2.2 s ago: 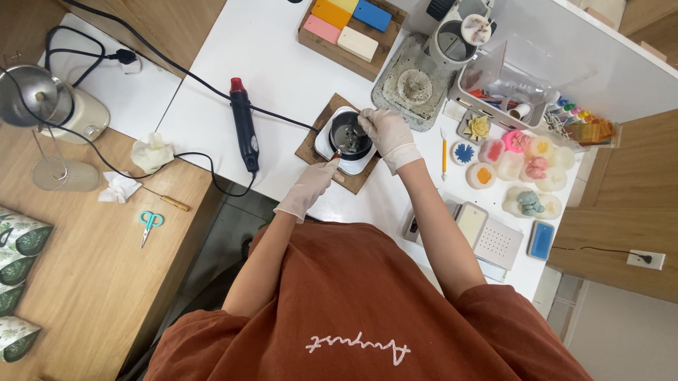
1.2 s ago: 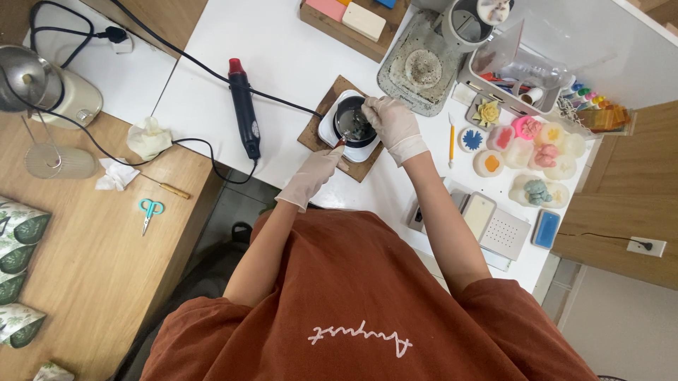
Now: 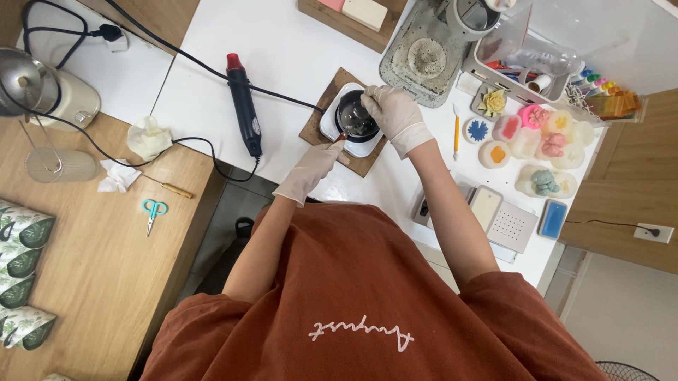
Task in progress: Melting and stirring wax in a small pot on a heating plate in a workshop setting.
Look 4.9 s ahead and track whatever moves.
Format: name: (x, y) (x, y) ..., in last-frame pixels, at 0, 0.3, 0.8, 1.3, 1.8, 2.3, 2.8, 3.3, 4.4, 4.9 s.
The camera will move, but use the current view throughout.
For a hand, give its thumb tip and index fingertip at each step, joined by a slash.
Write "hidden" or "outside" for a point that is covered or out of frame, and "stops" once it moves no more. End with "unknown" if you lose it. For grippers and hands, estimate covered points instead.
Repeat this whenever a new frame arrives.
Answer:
right hand: (363, 100)/(366, 98) (357, 108)/(360, 103) (362, 105)/(366, 104) (361, 107)/(365, 107) (369, 101)/(372, 98) (388, 97)/(387, 100) (376, 113)/(373, 109) (370, 109)/(368, 110) (370, 108)/(370, 108) (373, 102)/(376, 102)

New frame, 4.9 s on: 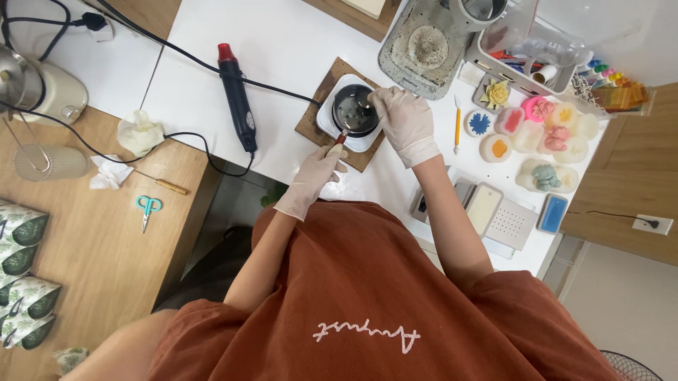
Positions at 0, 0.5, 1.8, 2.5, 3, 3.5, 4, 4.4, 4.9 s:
right hand: (372, 100)/(376, 100) (363, 103)/(368, 104) (368, 98)/(370, 100) (368, 103)/(369, 106) (368, 97)/(373, 100) (365, 108)/(371, 111) (358, 106)/(365, 108) stops

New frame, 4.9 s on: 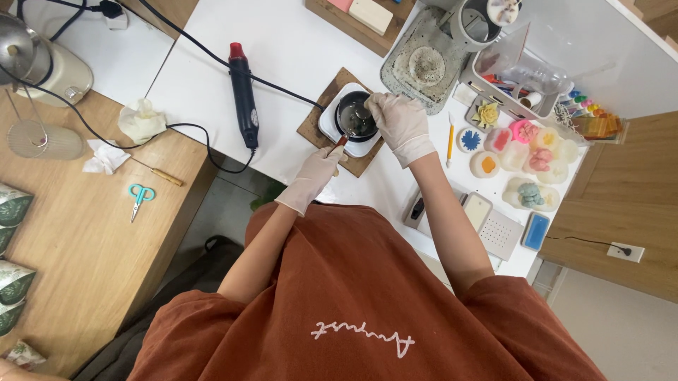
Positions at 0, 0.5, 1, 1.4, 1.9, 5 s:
small black pot with wooden handle: (357, 116) (354, 115) (353, 114) (354, 110) (356, 111) (366, 104)
right hand: (368, 105)/(372, 107) (363, 102)/(366, 104) (373, 101)/(376, 104) (369, 107)/(373, 120) (361, 116)/(369, 120) (378, 122)/(377, 116)

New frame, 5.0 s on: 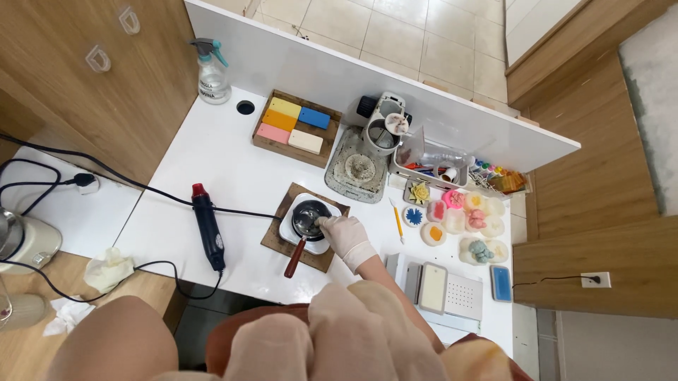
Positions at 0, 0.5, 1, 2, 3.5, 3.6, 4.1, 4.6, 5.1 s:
right hand: (323, 229)/(321, 224) (308, 210)/(311, 204) (308, 205)/(309, 204) (309, 222)/(309, 221) (312, 213)/(312, 210) (312, 212)/(312, 209) (307, 214)/(308, 211) stops

